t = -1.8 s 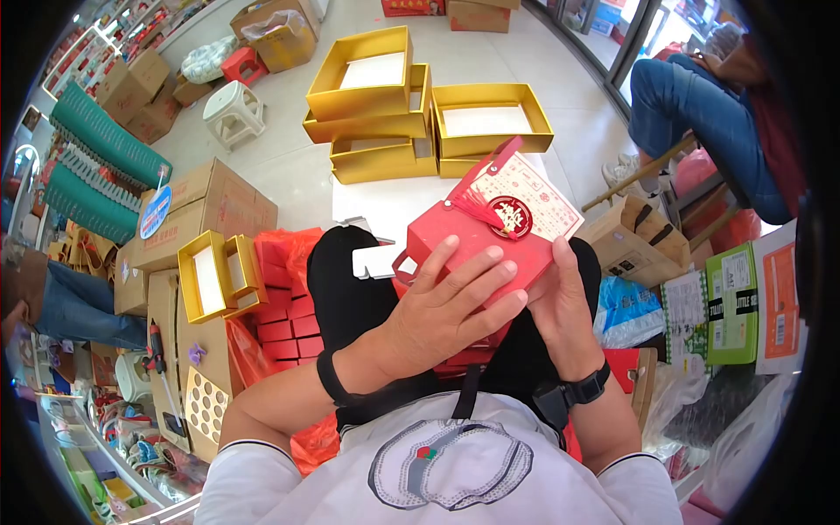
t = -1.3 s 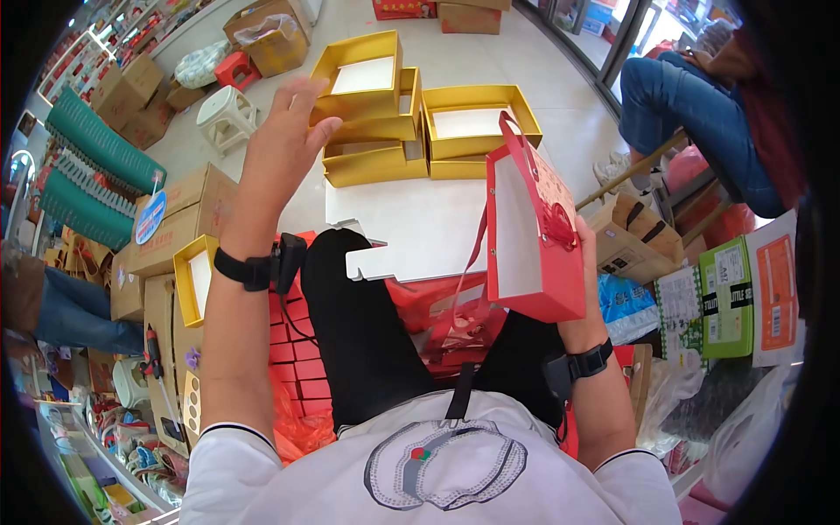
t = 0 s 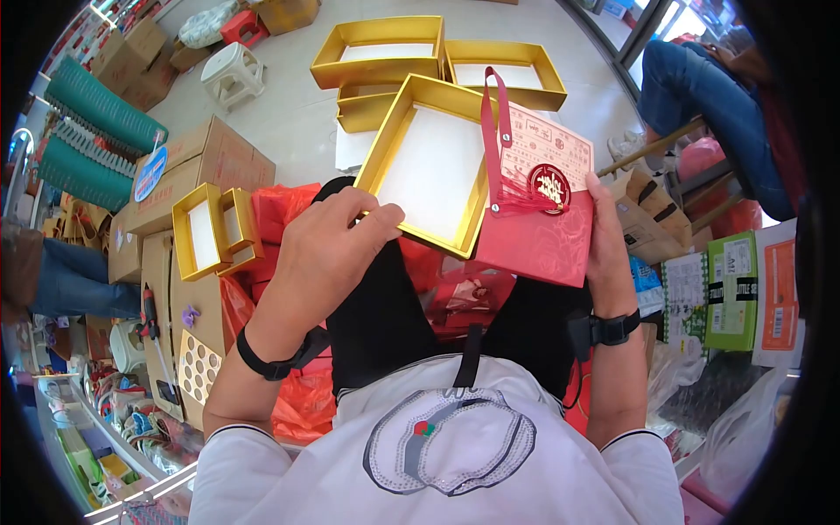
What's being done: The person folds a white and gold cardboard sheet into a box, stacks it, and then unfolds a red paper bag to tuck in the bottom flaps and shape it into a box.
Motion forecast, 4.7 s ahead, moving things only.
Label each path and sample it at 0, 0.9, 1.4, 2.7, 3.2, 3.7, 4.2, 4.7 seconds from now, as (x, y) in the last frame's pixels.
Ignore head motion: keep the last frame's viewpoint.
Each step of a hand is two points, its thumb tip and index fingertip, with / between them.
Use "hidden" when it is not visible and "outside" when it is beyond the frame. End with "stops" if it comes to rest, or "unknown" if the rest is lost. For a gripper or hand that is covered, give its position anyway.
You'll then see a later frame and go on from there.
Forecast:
red gift bag with cream label: (538, 199) (385, 251) (269, 316) (246, 276) stops
stack of flat red paper bags: (466, 291) (466, 291) (466, 291) (466, 291) (466, 291) (462, 306) (464, 305) (448, 312)
left hand: (386, 233)/(395, 217) (325, 283)/(334, 244) (255, 327)/(256, 298) (240, 293)/(236, 288) (227, 302)/(226, 301) (304, 266)/(311, 261) (306, 274)/(310, 270) (363, 268)/(366, 263)
right hand: (591, 171)/(553, 158) (423, 206)/(402, 205) (260, 297)/(267, 263) (272, 287)/(272, 270) (435, 287)/(433, 287) (478, 306)/(483, 293) (476, 306)/(481, 296) (470, 332)/(469, 316)

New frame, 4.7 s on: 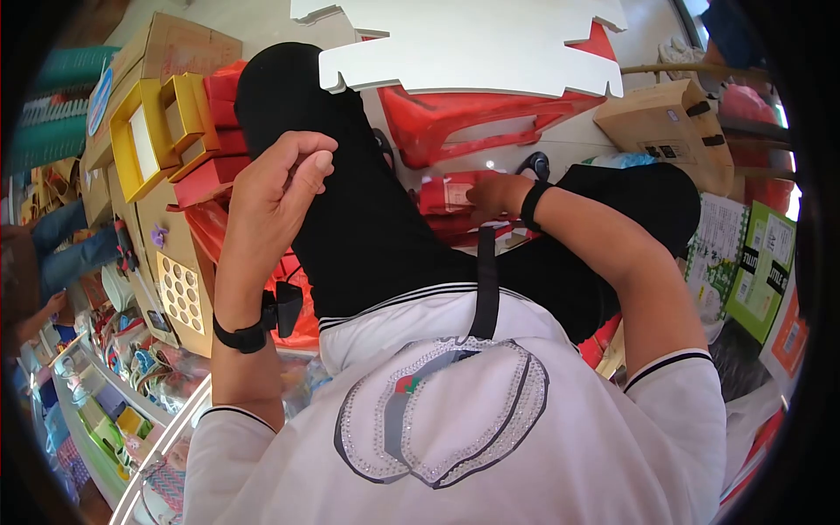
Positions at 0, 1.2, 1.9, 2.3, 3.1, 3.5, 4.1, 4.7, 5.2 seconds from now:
red gift bag with cream label: hidden hidden (519, 183) (427, 148) (408, 110) (419, 152) (394, 199) (435, 4) outside
flat red paper bag with handles: hidden hidden (430, 83) (452, 6) outside outside stops
stack of flat red paper bags: (453, 197) (475, 183) (409, 55) (446, 44) (441, 41) (424, 197) stops
left hand: (324, 155)/(332, 145) (349, 157)/(354, 145) (192, 85)/(317, 53) (250, 53)/(311, 33) (256, 59)/(265, 67) (266, 30)/(277, 42) (323, 25)/(315, 39) unknown
right hand: (479, 223)/(478, 202) (536, 177)/(520, 170) (603, 163)/(559, 124) (523, 142)/(489, 116) (578, 107)/(503, 95) (658, 89)/(635, 48) (473, 94)/(478, 74) (653, 79)/(571, 15) (614, 61)/outside

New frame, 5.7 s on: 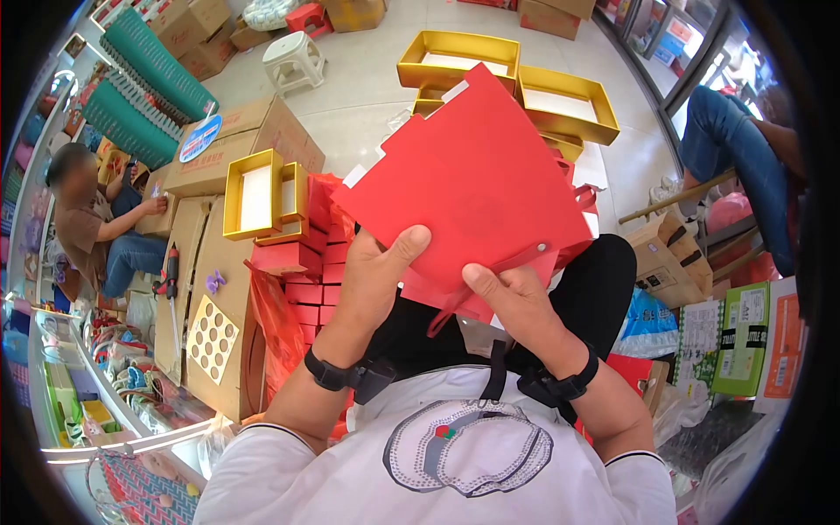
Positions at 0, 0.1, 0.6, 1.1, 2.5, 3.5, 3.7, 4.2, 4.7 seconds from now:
red gift bag with cream label: (462, 190) (448, 197) (455, 223) (479, 199) (489, 186) (487, 196) (489, 196) (490, 183) (487, 189)
left hand: (419, 223)/(418, 197) (395, 218)/(399, 196) (403, 202)/(399, 176) (408, 186)/(408, 160) (433, 167)/(419, 137) (432, 176)/(434, 146) (435, 174)/(435, 147) (418, 153)/(428, 135) (441, 168)/(445, 161)
right hand: (471, 270)/(450, 264) (464, 292)/(450, 291) (527, 248)/(533, 191) (544, 200)/(549, 174) (571, 158)/(544, 132) (544, 177)/(522, 145) (545, 174)/(525, 146) (547, 146)/(535, 131) (533, 169)/(529, 162)

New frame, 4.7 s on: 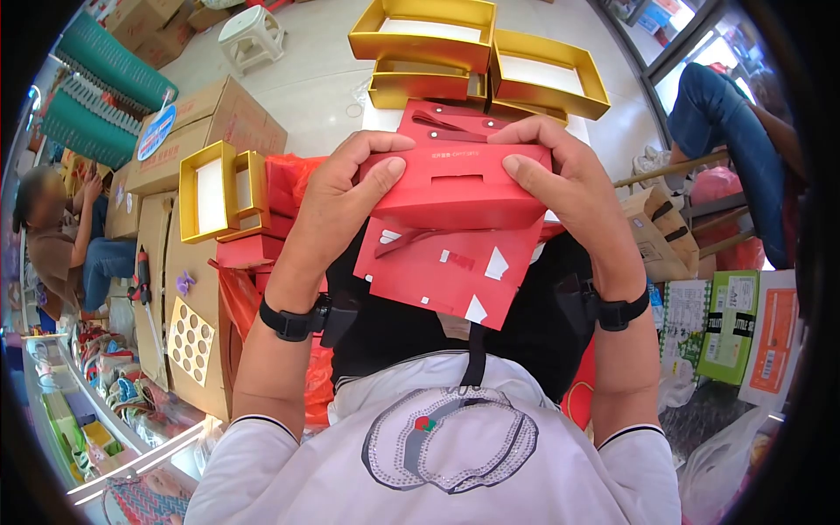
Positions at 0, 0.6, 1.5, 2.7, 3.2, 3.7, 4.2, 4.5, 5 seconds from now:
gold and white cardboard tray: (423, 33) (423, 33) (423, 33) (423, 33) (423, 33) (423, 33) (432, 29) (433, 12) (483, 207)
red gift bag with cream label: (457, 184) (459, 187) (458, 187) (462, 186) (470, 184) (542, 219) (567, 211) (587, 208) (600, 212)
left hand: (399, 160)/(405, 150) (406, 161)/(408, 155) (418, 157)/(413, 157) (443, 227)/(392, 130) (431, 246)/(378, 161) (503, 300)/(515, 253) (403, 49)/(411, 19) (407, 42)/(407, 29) (421, 295)/(422, 203)
right hand: (513, 160)/(507, 150) (509, 159)/(502, 147) (502, 169)/(496, 150) (540, 116)/(507, 115) (618, 174)/(575, 164) (608, 238)/(571, 193) (619, 208)/(583, 184) (637, 206)/(598, 180) (643, 189)/(602, 172)

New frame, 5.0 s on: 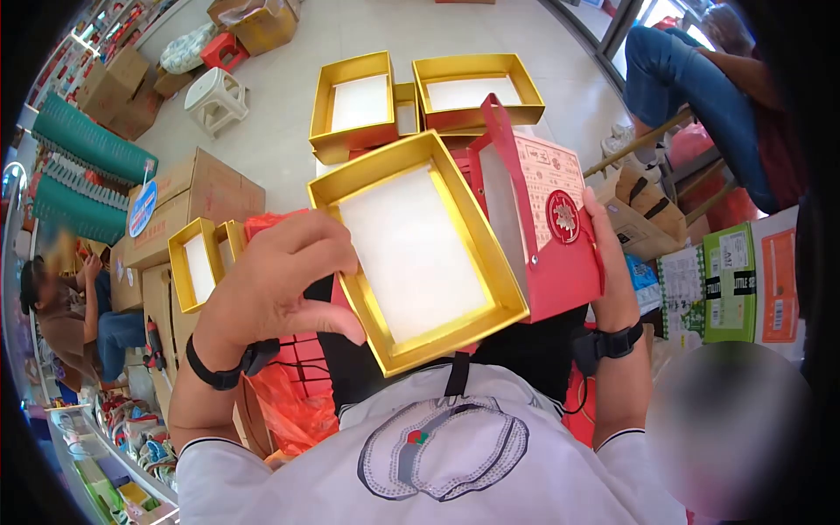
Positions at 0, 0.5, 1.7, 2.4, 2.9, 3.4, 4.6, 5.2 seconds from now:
gold and white cardboard tray: (416, 252) (426, 289) (411, 278) hidden hidden hidden hidden hidden
red gift bag with cream label: (545, 223) (546, 238) (517, 244) (414, 257) (340, 292) (255, 380) (253, 339) (262, 338)
left hand: (359, 346)/(345, 270) (368, 371)/(361, 296) (376, 354)/(366, 289) (386, 290)/(375, 234) (300, 314)/(305, 267) (258, 392)/(231, 321) (245, 349)/(234, 327) (252, 338)/(245, 330)
right hand: (585, 188)/(542, 181) (583, 185)/(544, 183) (557, 193)/(523, 194) (490, 203)/(456, 198) (397, 256)/(394, 225) (301, 397)/(288, 324) (371, 324)/(372, 273) (471, 276)/(460, 261)

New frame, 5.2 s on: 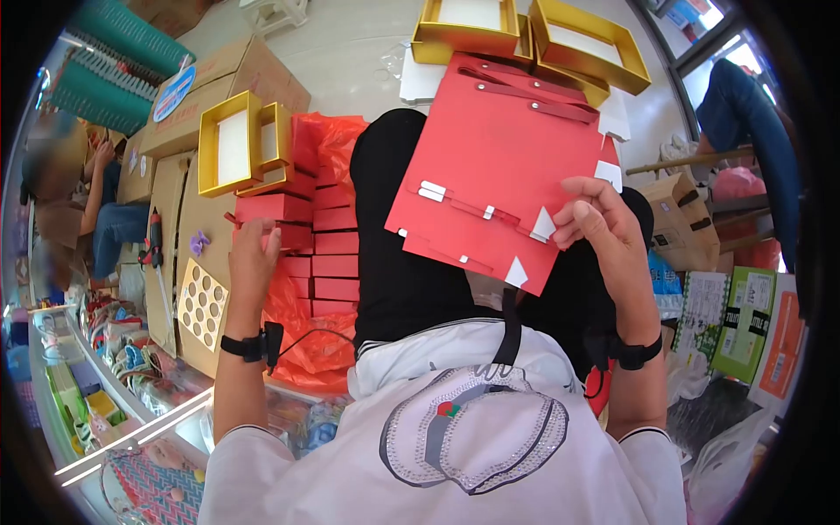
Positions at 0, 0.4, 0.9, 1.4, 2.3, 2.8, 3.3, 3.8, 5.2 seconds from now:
red gift bag with cream label: (289, 236) (267, 236) stops
flat red paper bag with handles: (499, 157) (499, 157) (510, 158) (520, 123) (531, 200) (495, 170) (510, 221) (525, 220) (509, 156)
left hand: (275, 234)/(269, 224) (408, 172)/(402, 149) (425, 166)/(416, 147) (380, 152)/(384, 136) (483, 161)/(470, 116) (434, 129)/(428, 125) (482, 171)/(445, 174) (497, 160)/(461, 166) (458, 131)/(462, 120)
right hand: (580, 203)/(564, 187) (604, 200)/(591, 186) (598, 193)/(590, 186) (603, 197)/(588, 168) (625, 184)/(605, 154) (682, 155)/(677, 128) (576, 171)/(573, 162) (600, 202)/(588, 196) (595, 173)/(601, 142)

